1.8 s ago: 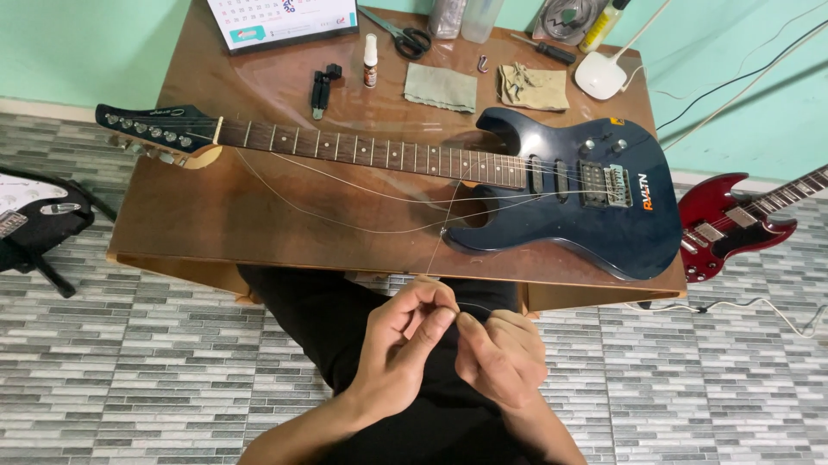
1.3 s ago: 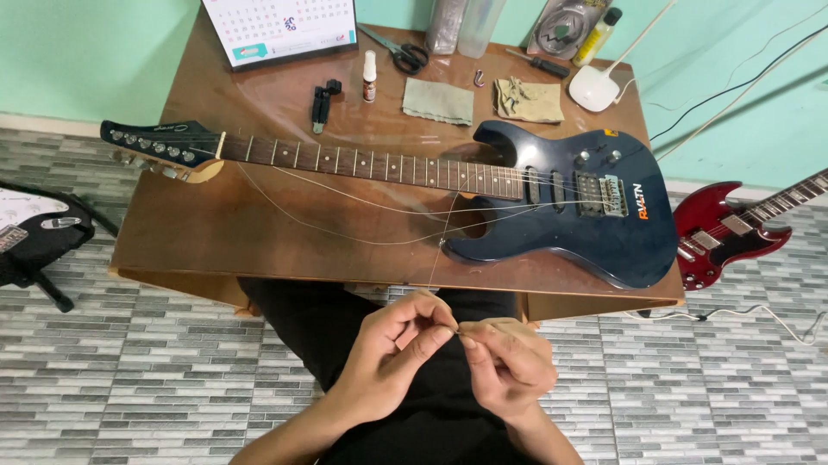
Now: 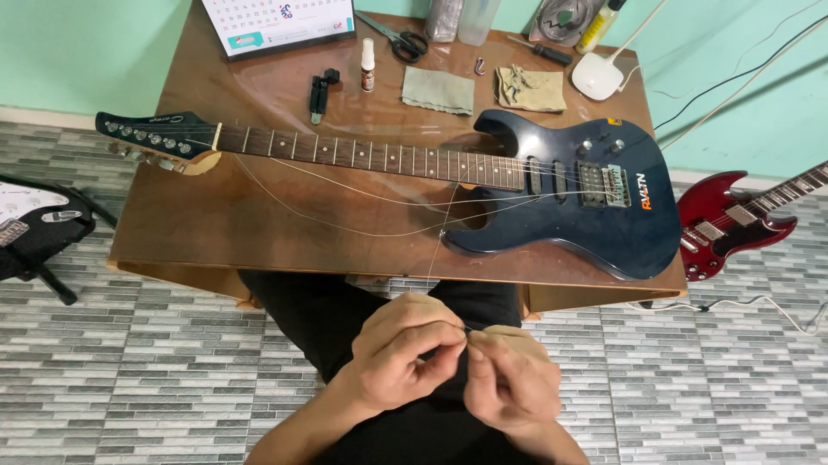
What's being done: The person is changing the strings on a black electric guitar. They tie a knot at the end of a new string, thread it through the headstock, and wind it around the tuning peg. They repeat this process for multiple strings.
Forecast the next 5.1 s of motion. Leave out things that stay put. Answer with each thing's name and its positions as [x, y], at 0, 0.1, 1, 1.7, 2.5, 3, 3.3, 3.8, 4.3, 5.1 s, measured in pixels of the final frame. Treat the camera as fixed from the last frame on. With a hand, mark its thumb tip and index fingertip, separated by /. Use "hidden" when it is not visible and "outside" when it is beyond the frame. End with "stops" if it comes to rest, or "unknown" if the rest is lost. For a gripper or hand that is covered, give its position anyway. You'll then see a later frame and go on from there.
thin metal guitar string: [467, 331] [469, 337] [464, 325] [479, 335] [482, 335] [485, 337] [479, 342] [488, 339] [489, 336] [482, 348]
left hand: [461, 336]/[459, 333] [467, 341]/[462, 327] [461, 326]/[446, 333] [470, 336]/[472, 330] [475, 337]/[472, 322] [479, 331]/[476, 334] [473, 336]/[470, 340] [488, 345]/[481, 333] [483, 339]/[481, 333] [474, 348]/[457, 347]
right hand: [477, 348]/[478, 337] [482, 341]/[475, 340] [473, 338]/[474, 328] [485, 335]/[491, 338] [495, 343]/[493, 344] [483, 340]/[494, 344] [491, 350]/[493, 339] [498, 347]/[500, 342] [488, 343]/[495, 342] [492, 356]/[510, 346]

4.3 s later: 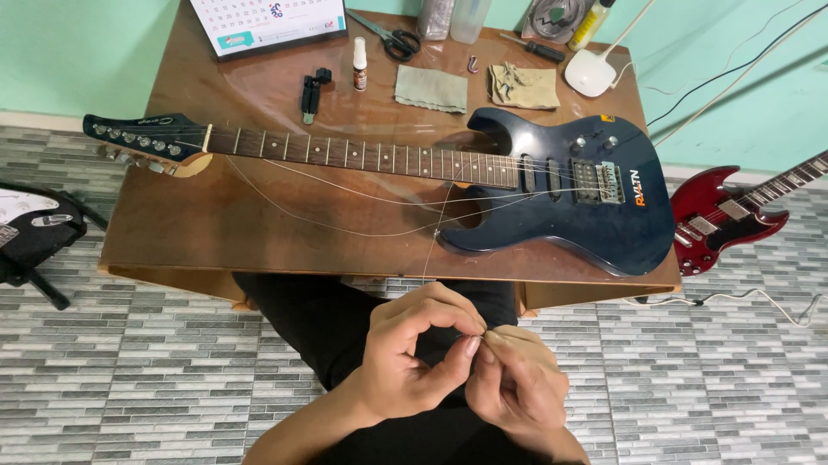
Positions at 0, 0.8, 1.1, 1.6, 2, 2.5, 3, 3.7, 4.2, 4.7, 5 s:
thin metal guitar string: [484, 335] [478, 346] [473, 344] [463, 332] [459, 336] [432, 329] [425, 324] [447, 332] [452, 341] [466, 350] [472, 356]
left hand: [477, 338]/[476, 331] [469, 347]/[452, 345] [462, 342]/[436, 348] [445, 324]/[430, 332] [441, 325]/[427, 339] [416, 322]/[405, 333] [410, 317]/[397, 325] [437, 333]/[439, 328] [444, 339]/[444, 339] [463, 345]/[453, 345] [467, 352]/[459, 351]
right hand: [484, 341]/[490, 340] [488, 354]/[506, 344] [485, 353]/[500, 353] [472, 344]/[475, 345] [474, 336]/[477, 347] [444, 334]/[442, 337] [440, 335]/[440, 328] [455, 342]/[460, 332] [464, 353]/[468, 343] [478, 354]/[481, 348] [485, 362]/[486, 353]

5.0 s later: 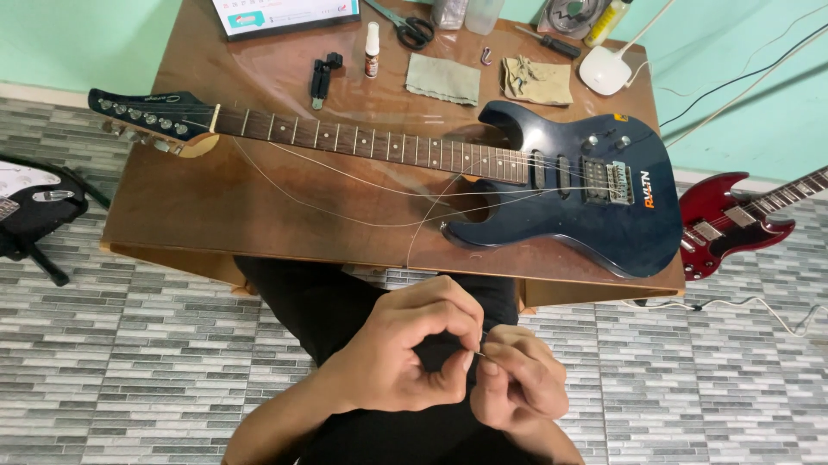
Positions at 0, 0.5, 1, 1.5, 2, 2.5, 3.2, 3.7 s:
left hand: [478, 350]/[469, 349] [480, 346]/[479, 345] [485, 335]/[483, 336] [486, 335]/[483, 340] [476, 354]/[470, 353] [489, 348]/[489, 340] [483, 356]/[473, 360] [490, 360]/[486, 339]

